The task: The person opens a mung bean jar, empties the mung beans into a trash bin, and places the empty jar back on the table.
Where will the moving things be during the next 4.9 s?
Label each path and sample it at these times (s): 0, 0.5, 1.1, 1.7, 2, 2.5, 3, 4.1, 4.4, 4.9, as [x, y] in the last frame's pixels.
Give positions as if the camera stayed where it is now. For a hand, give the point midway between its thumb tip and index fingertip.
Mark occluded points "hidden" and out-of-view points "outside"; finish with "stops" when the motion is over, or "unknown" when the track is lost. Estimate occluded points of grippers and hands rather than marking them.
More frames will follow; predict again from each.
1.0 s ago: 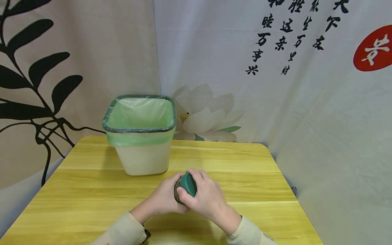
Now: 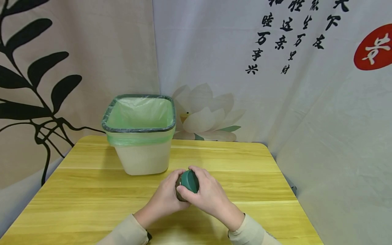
right hand: [181, 177] [180, 178] [178, 181] [177, 181] [180, 176] [177, 182] [175, 183] [176, 182] [176, 182] [178, 180]

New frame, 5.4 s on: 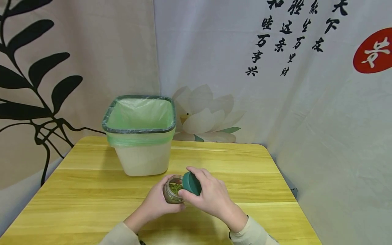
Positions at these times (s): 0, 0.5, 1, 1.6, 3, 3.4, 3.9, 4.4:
clear mung bean jar: [173, 191] [171, 191] [167, 191] [161, 192] [158, 192] stops
dark green jar lid: [192, 184] [194, 182] [203, 180] [222, 174] [232, 179] stops
left hand: [179, 190] [176, 190] [171, 190] [165, 191] [163, 190] stops
right hand: [180, 179] [183, 177] [191, 174] [214, 167] [225, 176] stops

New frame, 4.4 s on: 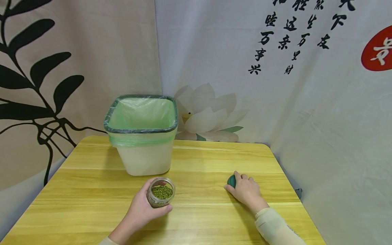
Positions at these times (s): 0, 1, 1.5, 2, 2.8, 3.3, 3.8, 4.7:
clear mung bean jar: [160, 193] [159, 193] [153, 192] [150, 192] [131, 187] [123, 182] [113, 172] [116, 152]
right hand: [227, 178] [229, 179] [228, 179] [228, 179] [223, 177] [207, 166] [178, 132] [163, 134]

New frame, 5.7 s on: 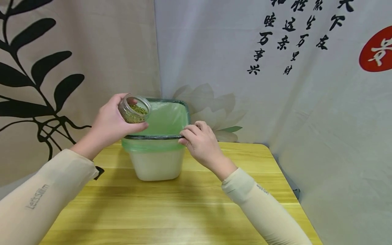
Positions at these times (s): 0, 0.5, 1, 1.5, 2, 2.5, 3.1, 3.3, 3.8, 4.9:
clear mung bean jar: [134, 110] [141, 109] [143, 110] [144, 112] stops

